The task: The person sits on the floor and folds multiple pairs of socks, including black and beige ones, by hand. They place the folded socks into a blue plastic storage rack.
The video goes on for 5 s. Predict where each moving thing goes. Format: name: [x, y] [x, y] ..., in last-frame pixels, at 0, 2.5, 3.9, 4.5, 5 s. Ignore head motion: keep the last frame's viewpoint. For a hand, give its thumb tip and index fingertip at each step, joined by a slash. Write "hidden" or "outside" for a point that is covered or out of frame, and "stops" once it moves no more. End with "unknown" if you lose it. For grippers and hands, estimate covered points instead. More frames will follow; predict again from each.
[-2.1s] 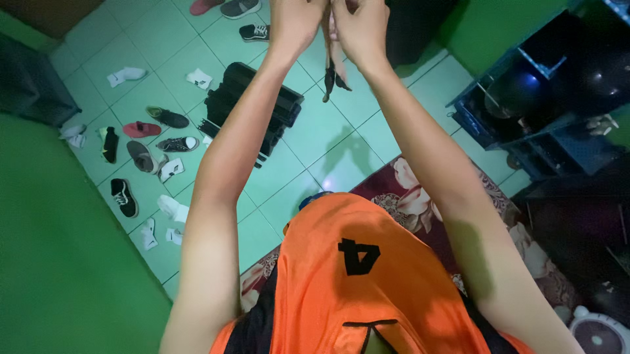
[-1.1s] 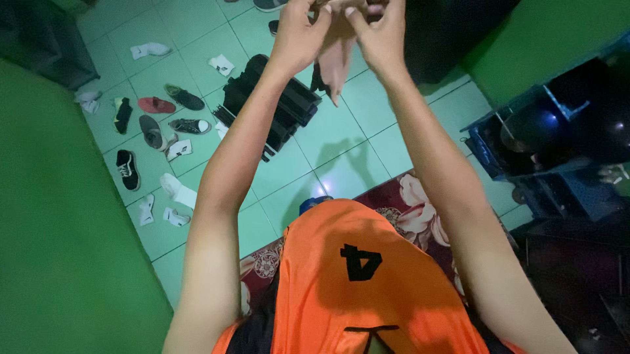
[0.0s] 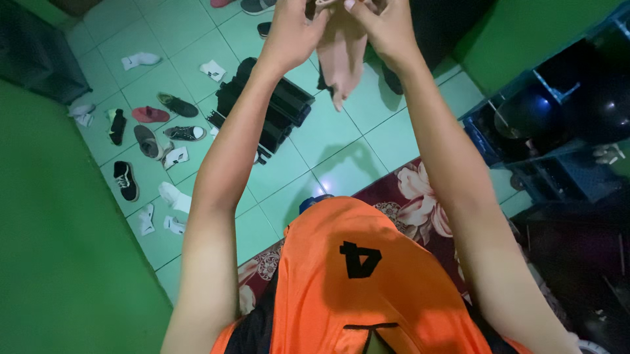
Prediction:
pair of beige socks with black soles: [341, 49] [368, 51] [356, 60] [362, 62] [371, 62]
left hand: [329, 9]/outside [356, 67]/[359, 71] [346, 65]/[340, 47] [340, 76]/[337, 63] [361, 103]/[358, 102]
right hand: [349, 2]/outside outside [380, 20]/[388, 15] [391, 16]/[401, 15] [399, 15]/[409, 12]

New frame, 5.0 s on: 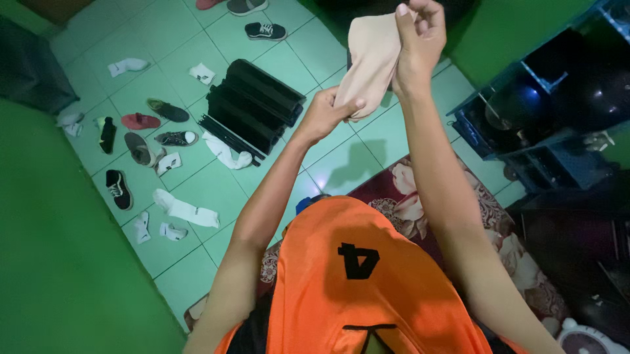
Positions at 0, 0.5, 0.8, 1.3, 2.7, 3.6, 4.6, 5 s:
pair of beige socks with black soles: [372, 61] [365, 59] [366, 68] [347, 69] [334, 63] [340, 67] stops
left hand: [363, 103]/[360, 101] [348, 54]/[348, 58] [339, 45]/[360, 52] [331, 45]/[342, 45] [325, 52]/[324, 40] [327, 52]/[327, 41] [337, 71]/[315, 29] [326, 58]/[327, 41]
right hand: [402, 10]/[412, 6] [398, 26]/[410, 12] [389, 33]/[400, 18] [374, 40]/[353, 52] [346, 48]/[344, 38] [359, 36]/[354, 32] [356, 46]/[363, 38] [357, 42]/[357, 48]

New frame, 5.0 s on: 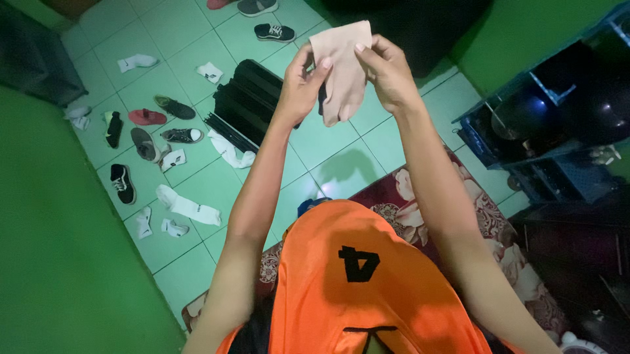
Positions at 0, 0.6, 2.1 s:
left hand: [328, 61]/[329, 44] [311, 46]/[322, 46] [280, 54]/[330, 46]
right hand: [359, 45]/[359, 51] [357, 46]/[352, 46] [348, 112]/[329, 97]

